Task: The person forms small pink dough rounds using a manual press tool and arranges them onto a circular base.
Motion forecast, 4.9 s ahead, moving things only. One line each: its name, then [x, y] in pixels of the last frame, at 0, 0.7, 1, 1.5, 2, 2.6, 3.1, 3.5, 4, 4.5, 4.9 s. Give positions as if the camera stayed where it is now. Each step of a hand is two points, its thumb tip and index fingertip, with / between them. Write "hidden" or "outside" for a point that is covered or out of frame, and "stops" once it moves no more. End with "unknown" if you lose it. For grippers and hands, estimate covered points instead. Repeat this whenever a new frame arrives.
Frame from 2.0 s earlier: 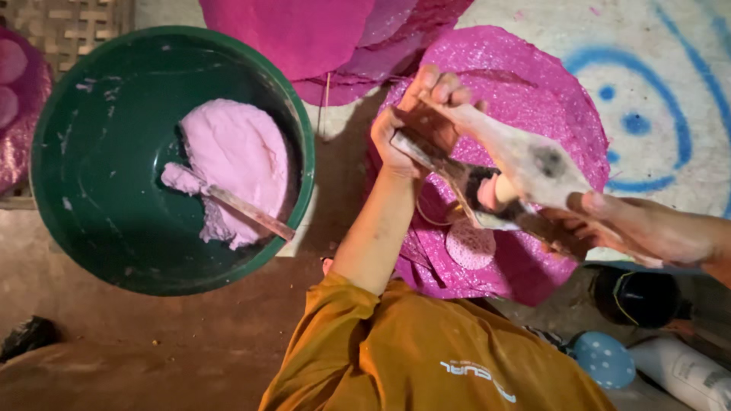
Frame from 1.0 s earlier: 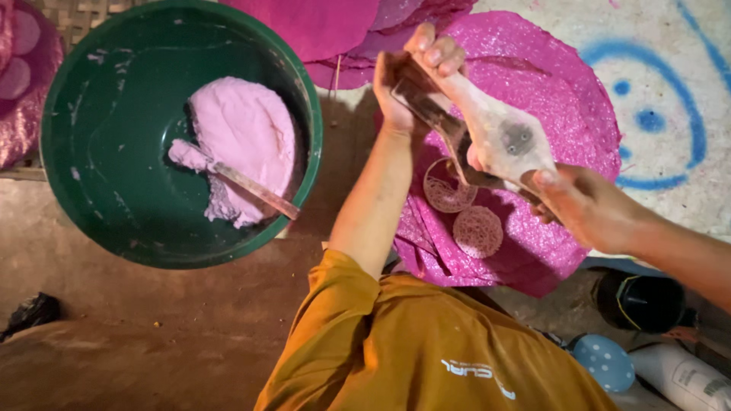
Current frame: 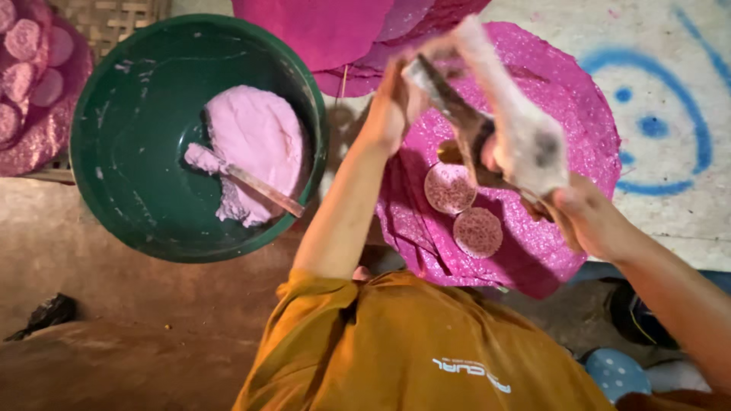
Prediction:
wooden dough press with brass barrel: [485, 151] [597, 153] [500, 140] [433, 110] [455, 109] [455, 113] [455, 104] [493, 87] [593, 145] [615, 160] [614, 167]
wooden press plunger with white piston: [535, 148] [687, 174] [548, 128] [456, 87] [472, 82] [472, 84] [483, 84] [528, 88] [627, 163] [648, 179] [647, 186]
small ring mold: [450, 187] [448, 127] [435, 129] [435, 129] [435, 129] [435, 129] [435, 129] [433, 134] stops
left hand: [399, 57]/[450, 55] [450, 166]/[440, 80] [425, 62]/[454, 35] [343, 20]/[362, 37] [372, 23]/[383, 35] [375, 20]/[385, 36] [381, 12]/[426, 21] [414, 123]/[414, 112] [437, 157]/[458, 135] [432, 162]/[454, 137] [430, 158]/[448, 138]
right hand: [564, 190]/[524, 206] [701, 240]/[611, 173] [572, 162]/[526, 168] [490, 107]/[502, 146] [495, 103]/[500, 113] [500, 105]/[509, 127] [508, 111]/[497, 120] [545, 126]/[516, 132] [621, 208]/[578, 171] [638, 225]/[599, 181] [639, 231]/[597, 190]

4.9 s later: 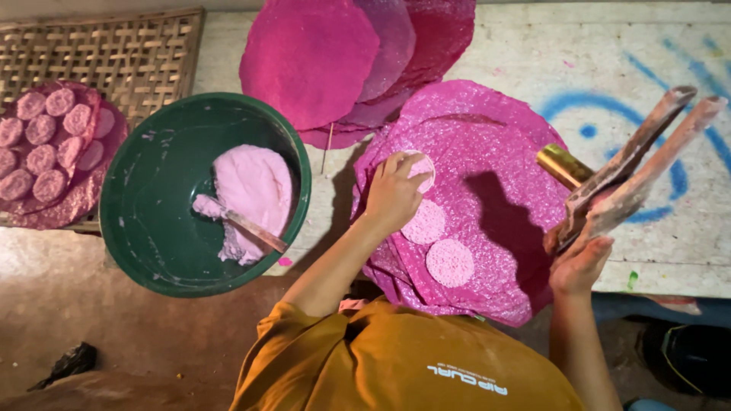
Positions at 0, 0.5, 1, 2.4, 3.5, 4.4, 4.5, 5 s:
wooden dough press with brass barrel: [585, 188] [598, 193] [611, 198] [174, 240] [186, 223] [173, 211] [183, 211] [183, 207]
wooden press plunger with white piston: [619, 203] [633, 207] [647, 211] [201, 172] [210, 181] [188, 156] [197, 159] [201, 153]
small ring mold: [412, 172] [411, 170] [453, 135] hidden [427, 140] stops
wooden spatula: [242, 224] [242, 224] [242, 224] [242, 224] [268, 203] [249, 198] [250, 198] [258, 181]
left hand: [417, 193]/[431, 175] [427, 187]/[401, 141] [472, 160]/[446, 80] [183, 252]/[212, 229] [207, 232]/[189, 187] [199, 211]/[159, 162] [204, 215]/[167, 165] [197, 206]/[188, 167]
right hand: [617, 246]/[578, 213] [629, 248]/[587, 216] [645, 256]/[597, 219] [254, 139]/[213, 126] [242, 232]/[220, 216] [191, 225]/[169, 200] [190, 226]/[171, 203] [193, 210]/[189, 195]

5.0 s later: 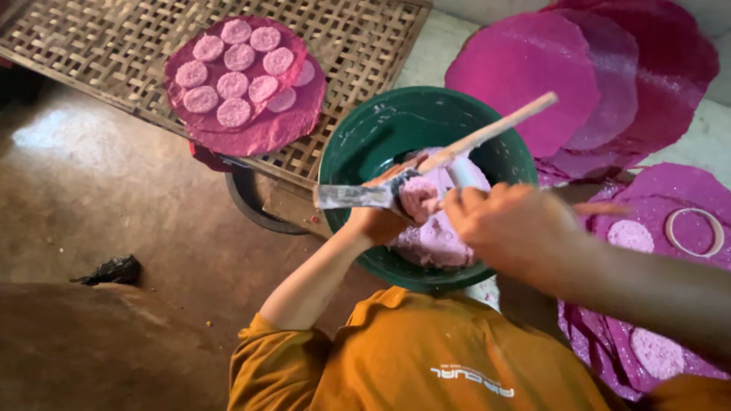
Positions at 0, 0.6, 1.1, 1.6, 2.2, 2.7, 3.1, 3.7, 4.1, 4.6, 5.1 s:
wooden dough press with brass barrel: [409, 198] [405, 205] [367, 147] [359, 133] [502, 244] [592, 328] [729, 328] outside outside [677, 331] [691, 284]
wooden press plunger with white piston: [457, 158] [443, 164] [383, 99] [376, 91] [660, 246] [678, 368] outside outside outside outside outside
small ring mold: [694, 234] [694, 234] [694, 234] [694, 234] [694, 234] [694, 234] [694, 234] [694, 234] [630, 255] [628, 279] [628, 279]
wooden spatula: [520, 208] [504, 224] [429, 225] [434, 218] [397, 219] stops
round pink mesh mat: [672, 276] [672, 276] [672, 276] [672, 276] [672, 276] [672, 276] [665, 284] [686, 297] [713, 295] stops
left hand: [433, 204]/[426, 162] [424, 214]/[411, 160] [388, 156]/[374, 123] [335, 117]/[342, 98] [518, 278]/[536, 248] [625, 362]/[611, 351] [642, 200]/[640, 165] [568, 300]/[523, 262] [599, 282]/[607, 272] [645, 207]/[703, 197] [644, 185]/[665, 176]
right hand: [475, 215]/[468, 199] [468, 232]/[449, 205] [449, 247]/[440, 222] [455, 242]/[447, 222] [640, 285]/[700, 222] [658, 376]/[714, 303] outside outside outside outside/[676, 381] outside

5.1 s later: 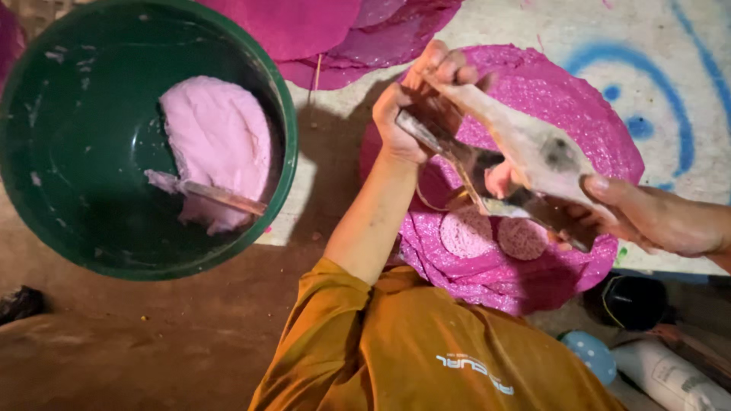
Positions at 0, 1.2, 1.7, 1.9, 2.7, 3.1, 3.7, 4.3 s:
wooden dough press with brass barrel: [485, 183] [448, 172] [465, 163] [470, 149] [494, 180] [484, 160] [501, 148] [589, 181]
wooden press plunger with white piston: [543, 158] [486, 159] [503, 149] [512, 146] [552, 172] [522, 153] [551, 158] [644, 193]
left hand: [404, 93]/[429, 70] [363, 61]/[392, 72] [390, 53]/[413, 61] [406, 37]/[441, 44] [463, 142]/[486, 82] [431, 41]/[457, 73] [438, 172]/[452, 144] [427, 216]/[446, 191]
right hand: [580, 183]/[551, 207] [523, 183]/[512, 219] [539, 169]/[527, 208] [538, 168]/[520, 188] [557, 197]/[522, 204] [543, 177]/[530, 201] [564, 186]/[529, 192] [645, 237]/[547, 224]

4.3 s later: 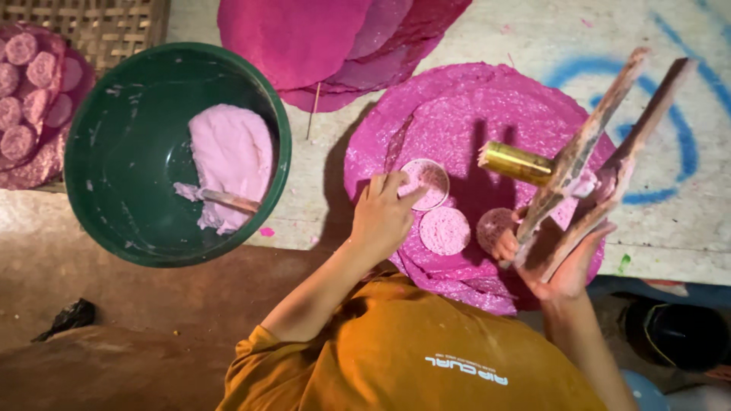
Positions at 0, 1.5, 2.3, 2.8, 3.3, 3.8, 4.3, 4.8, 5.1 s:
wooden dough press with brass barrel: [557, 177] [473, 163] [454, 131] [445, 137] [455, 120] [454, 111] [542, 106] [611, 177] [615, 189]
wooden press plunger with white piston: [611, 185] [513, 148] [480, 111] [464, 114] [478, 100] [478, 95] [572, 119] [639, 191] [643, 203]
small ring mold: [423, 185] hidden [439, 140] [439, 140] [439, 140] [439, 140] [444, 148] stops
left hand: [407, 216]/[424, 191] [400, 58]/[455, 50] [380, 51]/[396, 71] [368, 45]/[383, 65] [383, 33]/[398, 48] [408, 74]/[446, 108] [417, 163]/[435, 133] [425, 172]/[443, 141] [431, 174]/[447, 142]
right hand: [618, 230]/[522, 222] [551, 161]/[517, 195] [503, 122]/[518, 144] [490, 125]/[505, 157] [501, 108]/[506, 123] [506, 111]/[504, 132] [592, 147]/[540, 156] [644, 229]/[595, 194] [650, 243]/[600, 206]

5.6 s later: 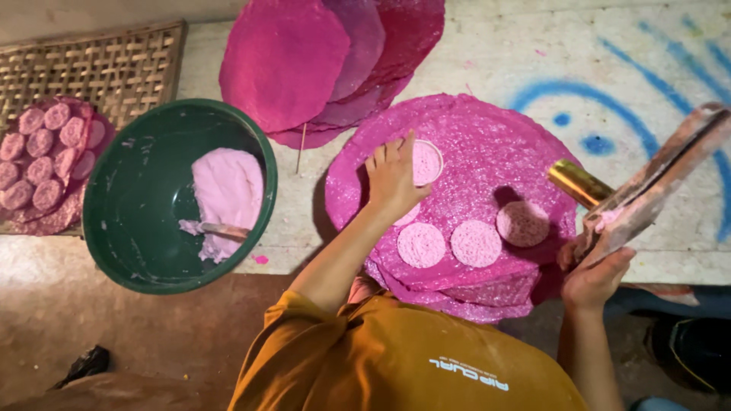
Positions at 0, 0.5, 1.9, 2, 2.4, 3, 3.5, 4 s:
wooden dough press with brass barrel: [605, 205] [626, 214] [155, 250] [136, 238] [188, 219] [176, 221] stops
wooden press plunger with white piston: [630, 219] [652, 232] [276, 277] [270, 217] [193, 179] [212, 168] [216, 175] [218, 178]
small ring mold: [419, 163] [468, 172] [403, 173] stops
left hand: [431, 187]/[410, 129] [460, 196]/[459, 174] [205, 274]/[221, 257] [182, 266]/[201, 252] [196, 244]/[219, 218] [194, 241]/[195, 216] stops
right hand: [640, 255]/[592, 220] [654, 267]/[590, 250] [301, 265]/[313, 245] [292, 194]/[286, 190] [198, 180]/[154, 143] [223, 153]/[212, 146] [175, 201]/[158, 202] [166, 200]/[161, 194]

